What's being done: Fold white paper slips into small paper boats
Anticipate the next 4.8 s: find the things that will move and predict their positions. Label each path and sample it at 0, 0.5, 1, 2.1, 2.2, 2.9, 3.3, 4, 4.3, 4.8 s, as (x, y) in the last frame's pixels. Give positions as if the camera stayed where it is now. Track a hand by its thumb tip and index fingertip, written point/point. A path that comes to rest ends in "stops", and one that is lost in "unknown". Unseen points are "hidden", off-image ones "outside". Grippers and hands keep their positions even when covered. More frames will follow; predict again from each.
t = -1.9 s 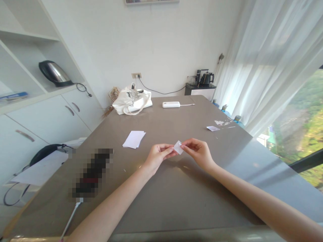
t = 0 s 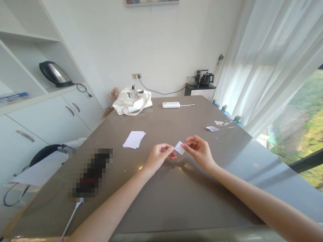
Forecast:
right hand: (183, 145)/(186, 143) (181, 147)/(185, 143) (180, 149)/(182, 144) (180, 151)/(178, 146) (180, 151)/(178, 146) (179, 148)/(179, 149) (180, 148)/(179, 148) (181, 149)/(179, 148) (178, 153)/(176, 151) (180, 149)/(178, 151)

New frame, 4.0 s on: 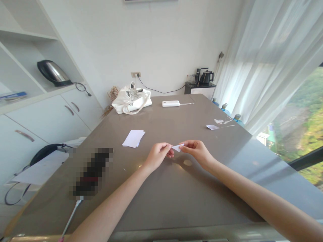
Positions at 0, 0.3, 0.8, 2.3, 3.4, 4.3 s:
left hand: (173, 144)/(175, 150) (177, 149)/(179, 152) (177, 150)/(178, 151) (178, 150)/(179, 151) (179, 151)/(179, 151) (180, 151)/(179, 155)

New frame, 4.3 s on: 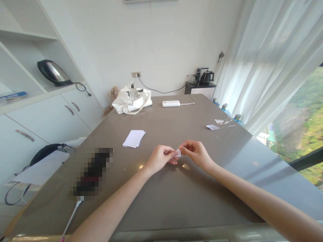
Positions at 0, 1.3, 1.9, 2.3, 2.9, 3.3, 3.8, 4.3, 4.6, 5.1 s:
left hand: (180, 152)/(180, 156) (176, 148)/(178, 153) (177, 149)/(178, 152) (178, 150)/(177, 149) (180, 150)/(179, 148) (181, 149)/(178, 147) (179, 150)/(176, 150) stops
right hand: (180, 148)/(180, 151) (179, 151)/(181, 157) (178, 151)/(178, 154) (178, 151)/(177, 149) (178, 150)/(178, 149) (183, 152)/(182, 152) (179, 151)/(177, 148) (177, 153)/(179, 154) (176, 153)/(180, 160) (177, 153)/(180, 159)

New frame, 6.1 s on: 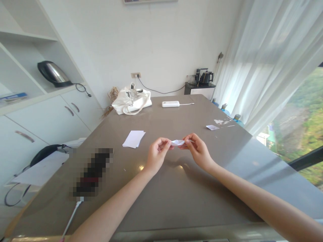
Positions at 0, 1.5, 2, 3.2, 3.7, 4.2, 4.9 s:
small folded white paper boat: (178, 143) (177, 150) stops
left hand: (172, 142)/(171, 143) (179, 152)/(177, 154) (178, 152)/(176, 155) (178, 150)/(181, 153) (179, 151)/(180, 151) (179, 151)/(179, 151) (178, 150)/(180, 154)

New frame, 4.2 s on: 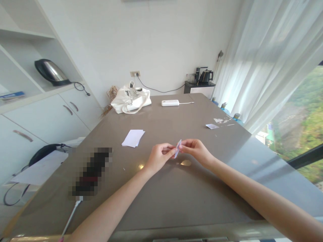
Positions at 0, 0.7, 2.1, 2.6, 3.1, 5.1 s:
small folded white paper boat: (178, 149) (177, 150) (177, 150) (177, 151) (177, 151) (216, 130)
right hand: (179, 148)/(177, 148) (179, 148)/(180, 153) (179, 149)/(177, 148) (179, 150)/(180, 152) (180, 151)/(179, 153) (221, 127)/(221, 129)

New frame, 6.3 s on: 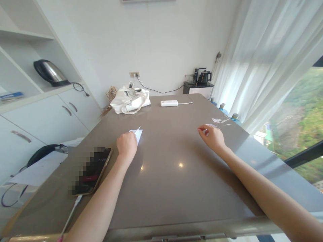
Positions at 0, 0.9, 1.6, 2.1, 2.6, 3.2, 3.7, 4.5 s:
rectangular white paper slip: (135, 136) (137, 134) (174, 154) (175, 153) (174, 152) (173, 154) stops
left hand: (134, 135)/(133, 138) (134, 137)/(136, 138) (166, 150)/(172, 154) (172, 154)/(171, 153) (168, 150)/(170, 148) (171, 150)/(170, 153) stops
right hand: (200, 130)/(199, 131) (190, 138)/(189, 139) (177, 150)/(177, 147) (177, 150)/(179, 146) (178, 149)/(178, 147) (179, 148)/(176, 150) (175, 149)/(175, 153) (175, 149)/(176, 152)

